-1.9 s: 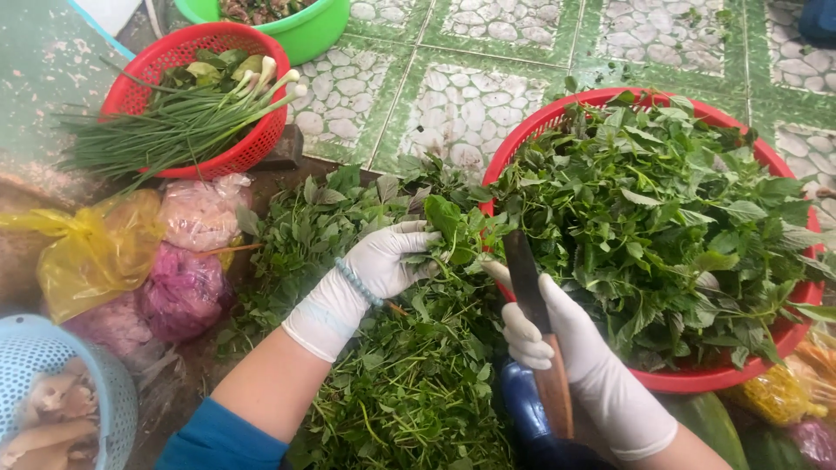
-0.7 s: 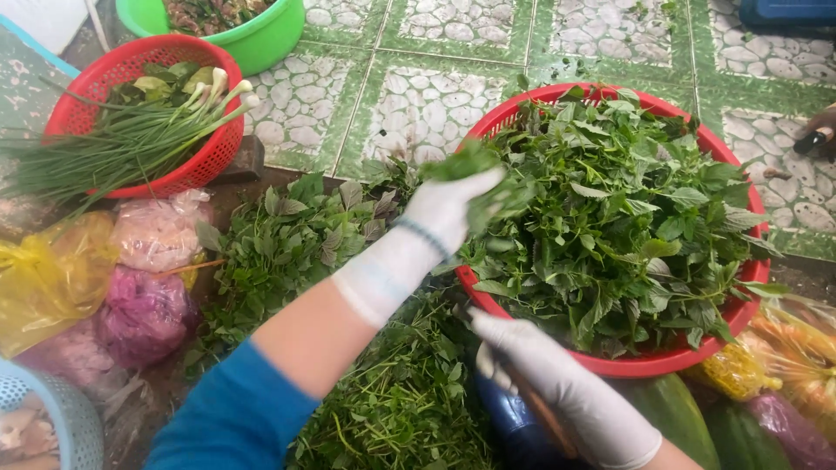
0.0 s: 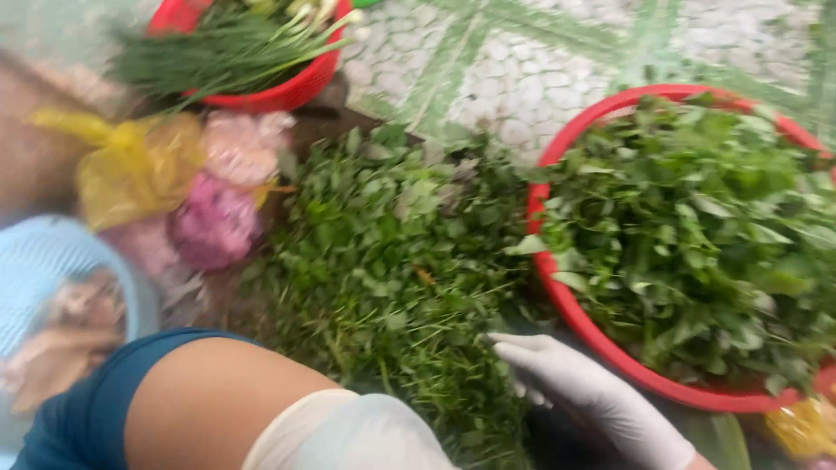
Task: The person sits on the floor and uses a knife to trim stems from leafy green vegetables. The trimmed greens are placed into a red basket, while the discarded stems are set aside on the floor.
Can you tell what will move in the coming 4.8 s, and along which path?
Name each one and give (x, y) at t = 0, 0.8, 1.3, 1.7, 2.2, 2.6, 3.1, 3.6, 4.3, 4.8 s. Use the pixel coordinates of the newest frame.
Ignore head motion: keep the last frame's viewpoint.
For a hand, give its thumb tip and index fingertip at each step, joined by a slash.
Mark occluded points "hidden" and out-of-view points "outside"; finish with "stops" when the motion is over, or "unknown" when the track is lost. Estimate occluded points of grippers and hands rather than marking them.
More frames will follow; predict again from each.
knife with wooden handle: (536, 362) (498, 349) (504, 346) (502, 346) (498, 345) (492, 356) (516, 349) (598, 294) (509, 321) (488, 332)
bunch of leafy green sprigs: hidden hidden hidden hidden (292, 246) (400, 233) (498, 275) (487, 300) hidden hidden
left hand: (639, 296)/(642, 268) (302, 287)/(274, 275) (286, 287)/(284, 279) (291, 307)/(295, 304) (290, 276)/(288, 270) (384, 265)/(384, 265) (441, 308)/(452, 288) (467, 301)/(468, 283) (264, 305)/(276, 309) (259, 284)/(266, 287)
right hand: (490, 356)/(476, 347) (500, 358)/(483, 353) (504, 348)/(486, 346) (500, 349)/(483, 351) (493, 339)/(475, 341) (482, 339)/(501, 382) (493, 319)/(499, 355) (545, 322)/(573, 289) (484, 301)/(470, 285) (467, 296)/(445, 311)

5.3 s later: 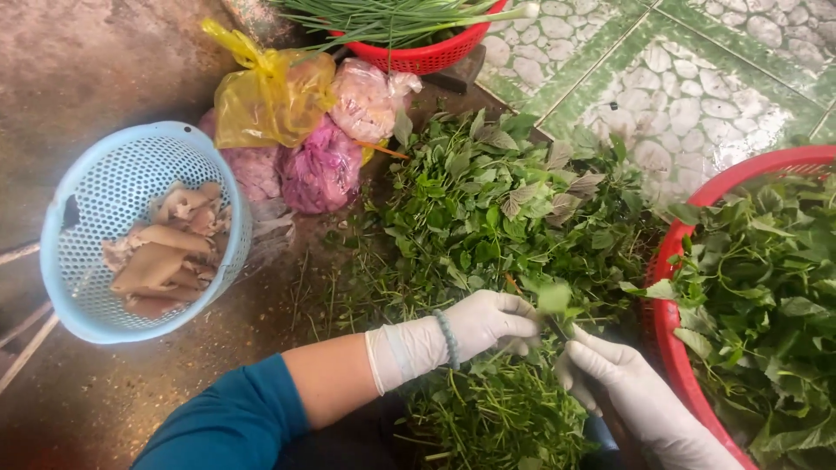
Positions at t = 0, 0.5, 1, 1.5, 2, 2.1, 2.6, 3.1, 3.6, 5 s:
knife with wooden handle: (585, 372) (706, 356) (666, 367) (635, 390) (691, 359) (683, 355) (641, 356) (763, 382) (749, 379) (725, 391)
small leafy sprig: hidden hidden hidden hidden hidden (526, 218) (605, 260) (598, 403) hidden hidden
left hand: (535, 330)/(542, 325) (401, 247)/(428, 241) (509, 274)/(506, 273) (572, 378)/(568, 376) (504, 228)/(488, 236) (519, 229)/(511, 239) (581, 222)/(598, 261) (586, 387)/(581, 387) (511, 257)/(520, 266) (588, 271)/(587, 277)
right hand: (568, 341)/(563, 385) (734, 300)/(717, 316) (655, 317)/(628, 340) (610, 311)/(607, 357) (712, 299)/(658, 291) (694, 300)/(646, 284) (640, 310)/(624, 373) (791, 307)/(746, 342) (787, 318)/(726, 296) (748, 328)/(682, 312)

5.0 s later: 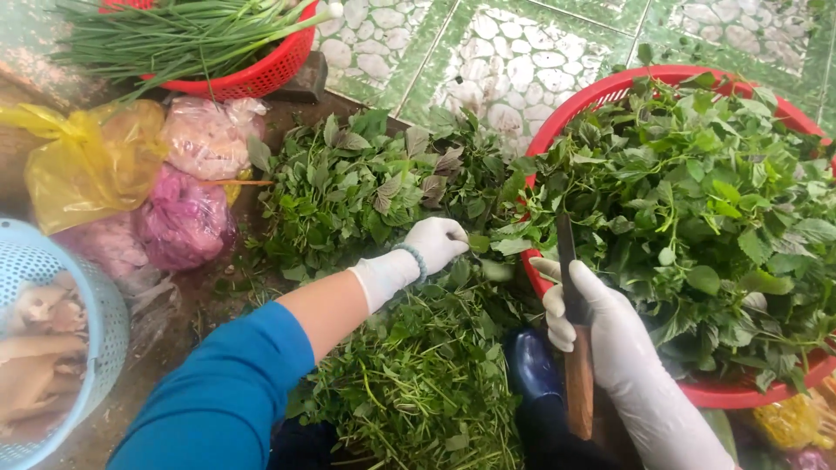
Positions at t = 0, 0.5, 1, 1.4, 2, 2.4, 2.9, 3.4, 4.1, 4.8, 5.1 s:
knife with wooden handle: (576, 321) (574, 313) (569, 316) (555, 314) (548, 317) (568, 314) (581, 435) (626, 402) (717, 292) (621, 274) (608, 217)
long branching leafy stem: hidden hidden hidden (395, 214) (436, 221) (432, 222) (517, 27) (548, 140) (551, 139) (567, 195) (592, 183)
left hand: (467, 244)/(468, 250) (294, 218)/(292, 213) (315, 222)/(278, 211) (351, 262)/(355, 253) (395, 276)/(391, 263) (396, 260)/(382, 261) (399, 345)/(371, 306) (404, 332)/(392, 301) (441, 235)/(437, 218) (474, 297)/(464, 264) (550, 271)/(545, 249)
right hand: (574, 261)/(532, 261) (574, 257)/(534, 261) (568, 259)/(529, 263) (552, 254)/(514, 261) (541, 260)/(508, 263) (554, 251)/(524, 250) (496, 398)/(436, 305) (559, 323)/(554, 315) (712, 222)/(669, 242) (594, 212)/(592, 233) (639, 195)/(620, 203)

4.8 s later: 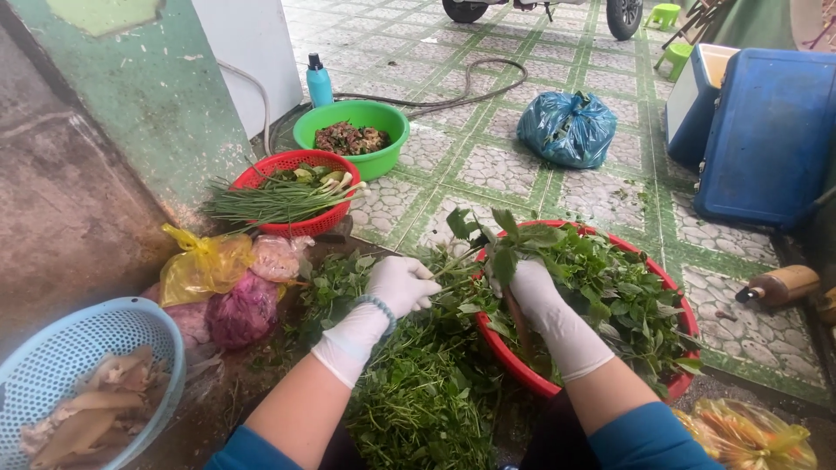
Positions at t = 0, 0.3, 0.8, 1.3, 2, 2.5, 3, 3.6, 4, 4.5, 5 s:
knife with wooden handle: (509, 295) (519, 293) (516, 297) (515, 292) (526, 300) (523, 295) (522, 298) (557, 299) (562, 297) (570, 285) (568, 281)
long branching leafy stem: (473, 251) (497, 263) (468, 257) (466, 247) (473, 243) (466, 242) (470, 250) (480, 271) (490, 278) (491, 277) (478, 279)
left hand: (435, 289)/(431, 281) (474, 291)/(472, 284) (450, 270)/(452, 266) (442, 265)/(444, 269) (454, 259)/(457, 259) (451, 260)/(452, 259) (459, 266)/(460, 263) (452, 282)/(448, 271) (461, 286)/(462, 273) (459, 292)/(459, 289) (453, 289)/(452, 284)
right hand: (491, 265)/(492, 275) (532, 278)/(524, 284) (497, 262)/(486, 267) (493, 258)/(484, 246) (495, 268)/(485, 251) (497, 271)/(486, 258) (494, 270)/(482, 255) (538, 229)/(525, 253) (540, 259)/(529, 261) (559, 235)/(539, 246) (562, 237)/(556, 245)

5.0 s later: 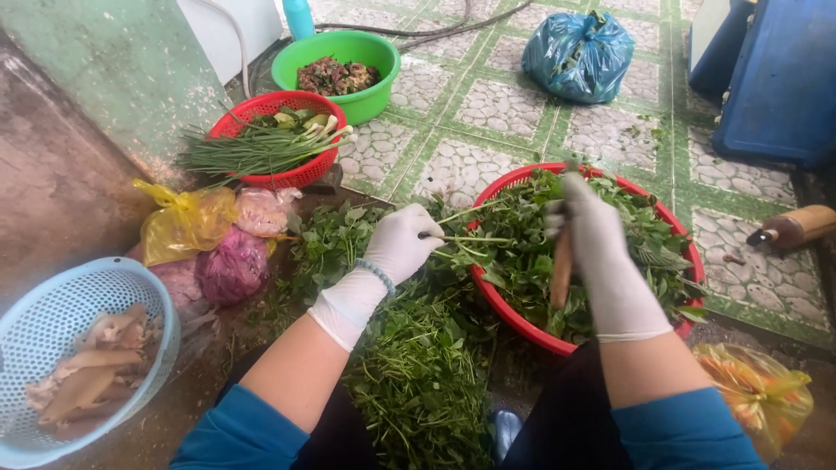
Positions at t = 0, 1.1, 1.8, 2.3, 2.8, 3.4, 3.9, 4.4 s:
knife with wooden handle: (567, 232) (534, 241) (442, 313) (543, 240) (500, 297) (546, 245) (507, 261) (546, 226)
leafy green sprig: hidden hidden hidden hidden (464, 242) (426, 261) (420, 289) hidden
left hand: (440, 243)/(439, 237) (386, 290)/(394, 291) (390, 279)/(381, 252) (410, 272)/(410, 250) (438, 291)/(449, 276) (413, 293)/(426, 284) (405, 304)/(416, 303) (371, 311)/(368, 318)
right hand: (562, 181)/(555, 191) (508, 209)/(498, 208) (401, 279)/(400, 300) (556, 190)/(539, 210) (463, 256)/(467, 279) (536, 193)/(535, 201) (470, 187)/(479, 241) (545, 185)/(532, 196)

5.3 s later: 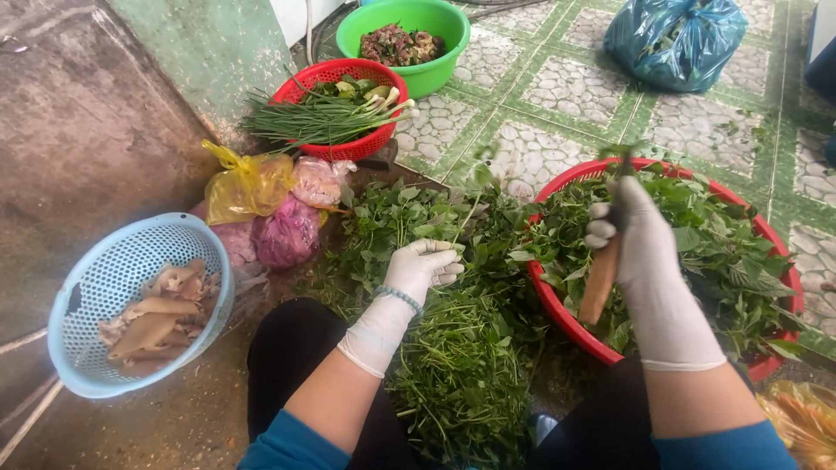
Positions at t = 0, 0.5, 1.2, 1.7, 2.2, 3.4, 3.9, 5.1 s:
knife with wooden handle: (614, 235) (539, 296) (650, 225) (638, 223) (522, 290) (522, 276) (519, 298) (686, 238)
thin leafy stem: (470, 209) (490, 254) hidden hidden hidden hidden hidden hidden
large-leaved green sprig: hidden hidden hidden (477, 214) (482, 210) (497, 238) (468, 249) (455, 334)
left hand: (458, 254)/(450, 248) (481, 270)/(482, 260) (443, 275)/(430, 287) (466, 251)/(459, 251) (465, 252)/(473, 246) (492, 234)/(483, 230) (458, 214)/(450, 216) (448, 340)/(444, 330)
right hand: (622, 176)/(611, 187) (498, 261)/(490, 245) (665, 174)/(628, 189) (644, 165)/(607, 175) (482, 256)/(471, 239) (490, 234)/(497, 227) (481, 277)/(496, 274) (660, 192)/(656, 194)

